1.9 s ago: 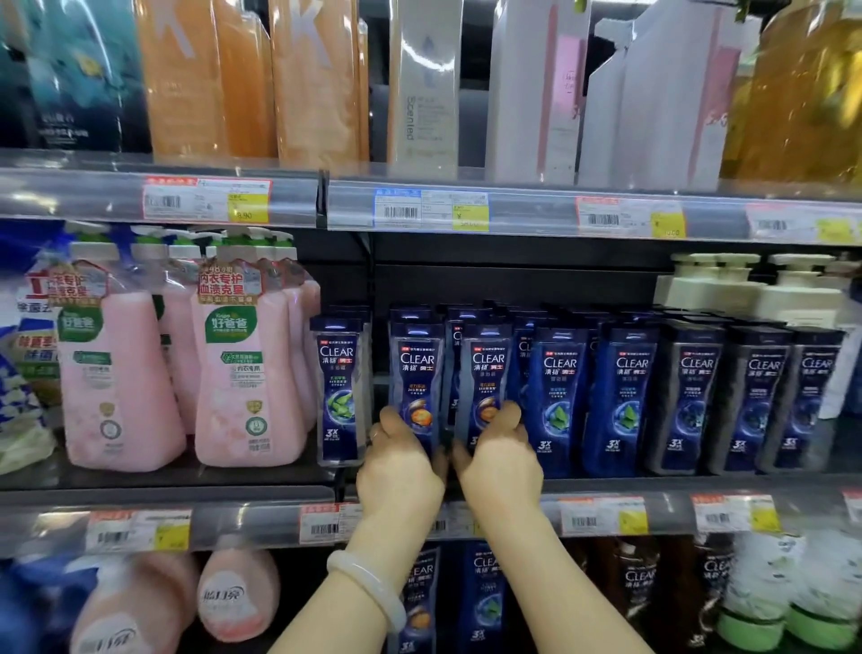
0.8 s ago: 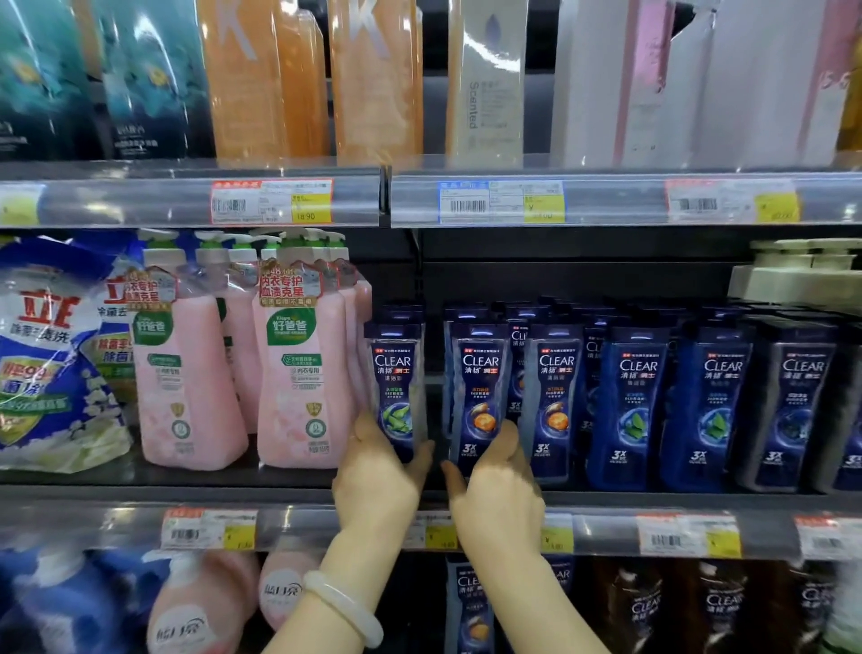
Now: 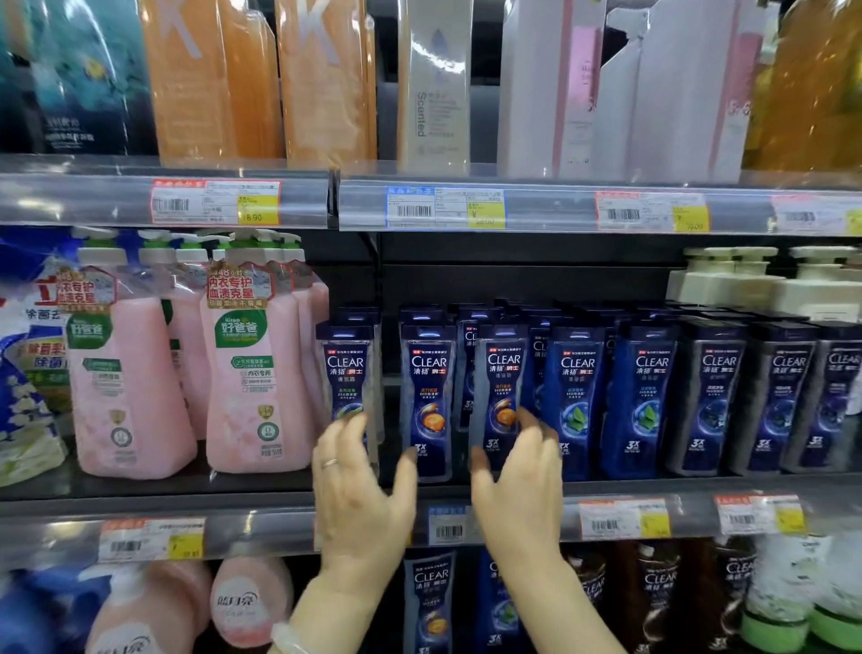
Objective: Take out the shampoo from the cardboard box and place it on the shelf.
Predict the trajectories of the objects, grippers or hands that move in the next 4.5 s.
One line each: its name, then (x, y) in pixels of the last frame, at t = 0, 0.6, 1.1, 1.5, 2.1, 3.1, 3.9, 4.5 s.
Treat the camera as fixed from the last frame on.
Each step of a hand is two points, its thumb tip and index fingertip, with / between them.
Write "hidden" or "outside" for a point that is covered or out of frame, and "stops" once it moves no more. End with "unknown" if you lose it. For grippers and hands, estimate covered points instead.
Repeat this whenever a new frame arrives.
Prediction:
translucent CLEAR bottle with orange emblem: (500, 399) (495, 400) (481, 405) stops
dark grey CLEAR bottle: (708, 399) (708, 399) (708, 399) (708, 399) (708, 399) (702, 401) (688, 401) (688, 401)
left hand: (405, 446)/(355, 414) (443, 461)/(393, 420) (509, 491)/(482, 443) (529, 528)/(508, 468) (575, 563)/(549, 486) (585, 481)/(549, 443) (578, 469)/(541, 444) (571, 470)/(535, 450)
right hand: (477, 447)/(514, 411) (464, 441)/(521, 399) (538, 447)/(602, 416) (529, 448)/(582, 413) (605, 442)/(669, 418) (671, 445)/(724, 427) (732, 441)/(791, 438) (723, 443)/(779, 429)

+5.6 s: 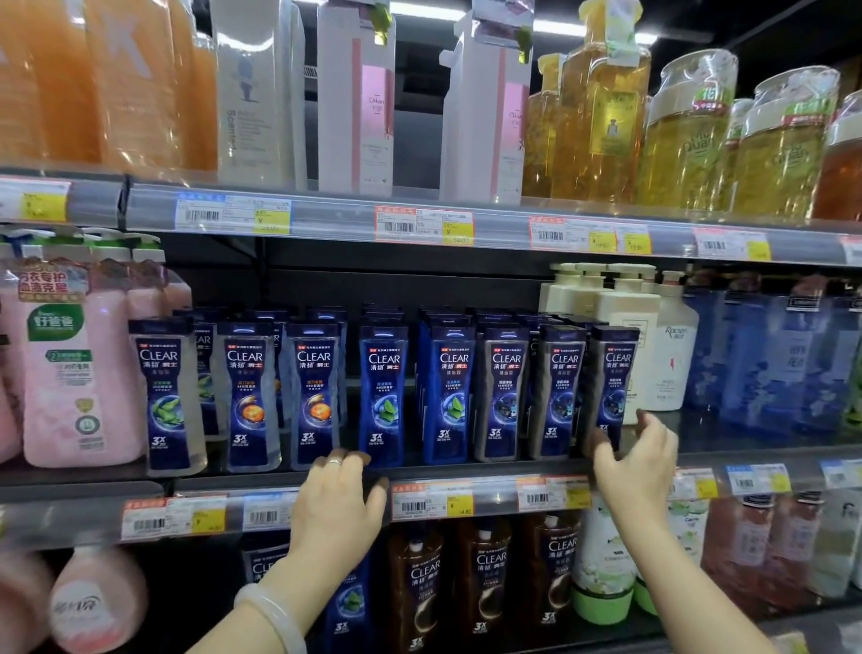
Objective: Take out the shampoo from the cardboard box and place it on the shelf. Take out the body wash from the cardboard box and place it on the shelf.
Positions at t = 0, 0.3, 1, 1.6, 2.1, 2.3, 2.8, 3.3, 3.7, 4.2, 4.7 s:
left hand: (383, 462)/(367, 437) (373, 536)/(361, 509) outside outside outside outside outside outside outside outside unknown
right hand: (597, 438)/(634, 419) (453, 515)/(460, 482) outside outside outside outside outside outside outside outside unknown

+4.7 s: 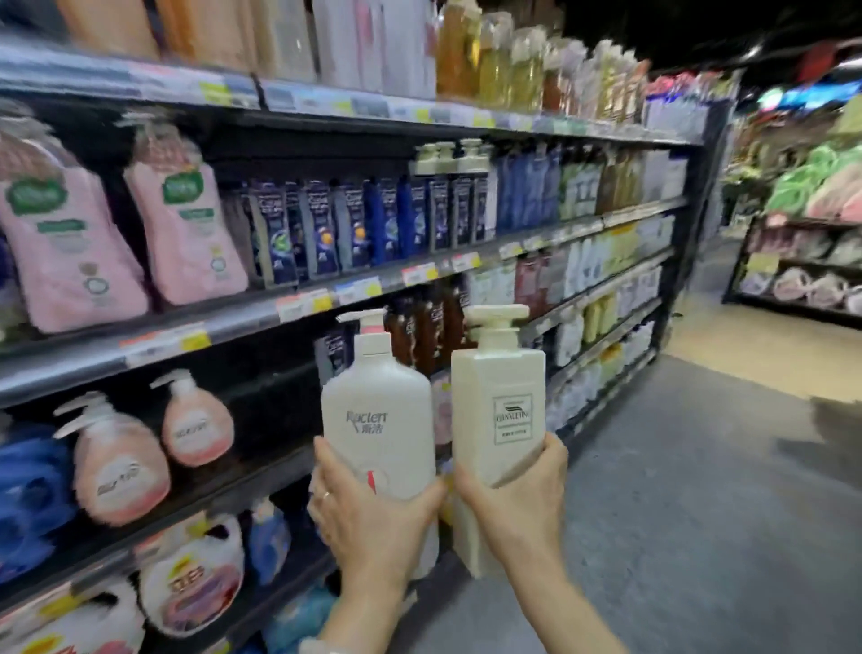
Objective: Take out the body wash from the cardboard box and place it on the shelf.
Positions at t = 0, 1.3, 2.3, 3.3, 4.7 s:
white Racien pump bottle: (380, 452) (537, 256) (507, 217) (495, 223) (528, 197)
cream square pump bottle: (498, 448) (588, 252) (528, 195) (489, 195) (489, 198)
left hand: (453, 473)/(318, 431) (565, 260)/(507, 248) (524, 227)/(488, 213) (513, 233)/(478, 221) (547, 201)/(507, 197)
right hand: (451, 467)/(519, 435) (572, 259)/(596, 245) (516, 206)/(525, 191) (473, 207)/(488, 198) (544, 215)/(546, 209)

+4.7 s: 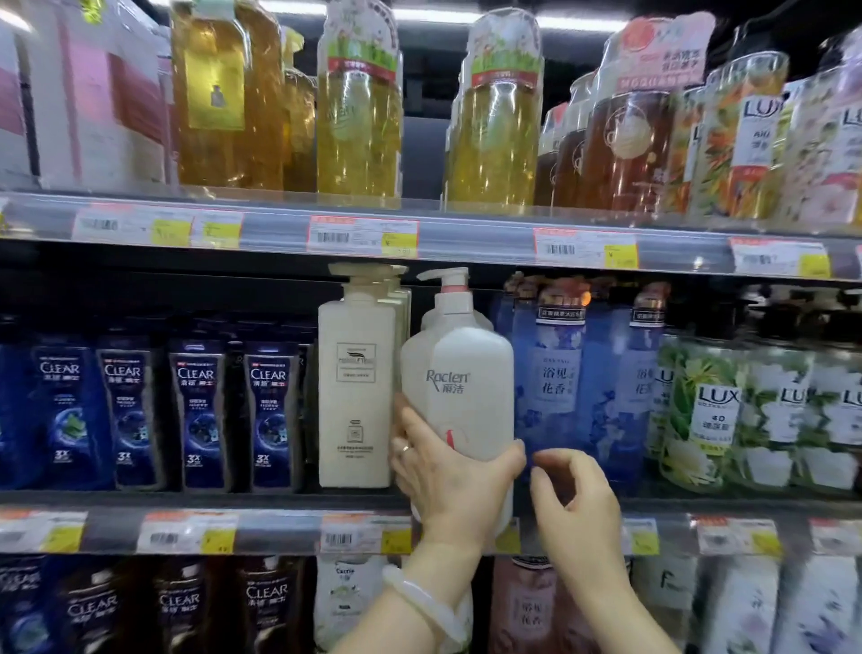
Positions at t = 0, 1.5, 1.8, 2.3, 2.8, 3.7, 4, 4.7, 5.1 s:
left hand: (525, 439)/(397, 395) (454, 476)/(408, 421) (388, 468)/(336, 430) (395, 452)/(311, 420) (397, 452)/(312, 417) (400, 452)/(317, 416) (402, 453)/(309, 414) (445, 480)/(382, 421) (479, 484)/(405, 432)
right hand: (530, 469)/(527, 458) (471, 451)/(482, 427) (448, 454)/(483, 425) (433, 471)/(466, 431) (448, 472)/(457, 427) (452, 476)/(458, 430) (450, 475)/(487, 421) (520, 437)/(592, 413) (505, 437)/(581, 414)

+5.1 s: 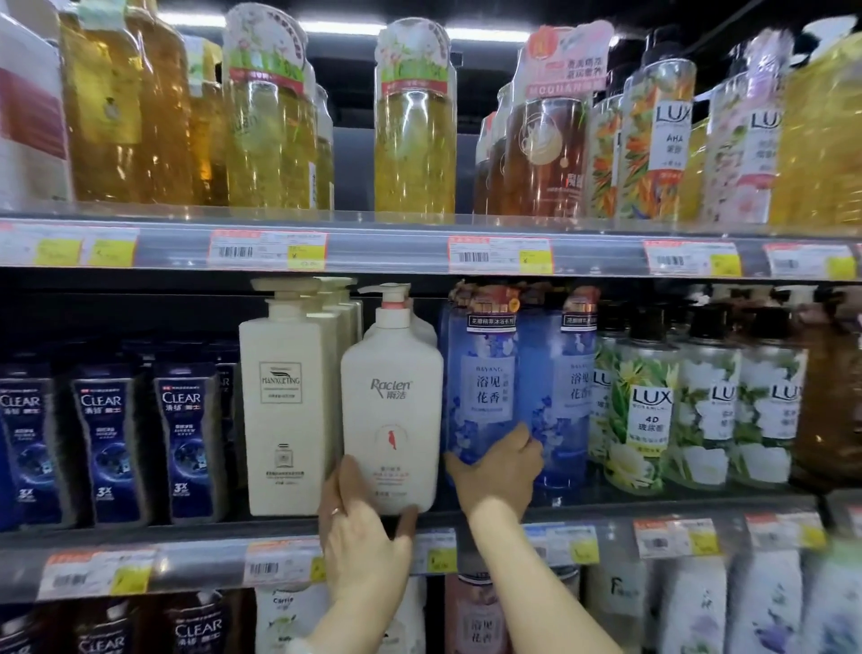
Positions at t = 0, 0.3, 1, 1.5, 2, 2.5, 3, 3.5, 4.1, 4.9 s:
left hand: (413, 500)/(337, 450) (413, 514)/(341, 458) (415, 506)/(338, 457) (412, 505)/(337, 454) (413, 501)/(332, 450) (417, 485)/(328, 450) (416, 491)/(335, 444) (321, 541)/(285, 487) (97, 543)/(18, 511) outside
right hand: (446, 448)/(523, 421) (448, 454)/(531, 428) (516, 452)/(570, 426) (521, 453)/(603, 436) (526, 454)/(610, 437) (446, 467)/(523, 433) (455, 469)/(527, 434) (329, 547)/(339, 519) (188, 537)/(224, 479) outside

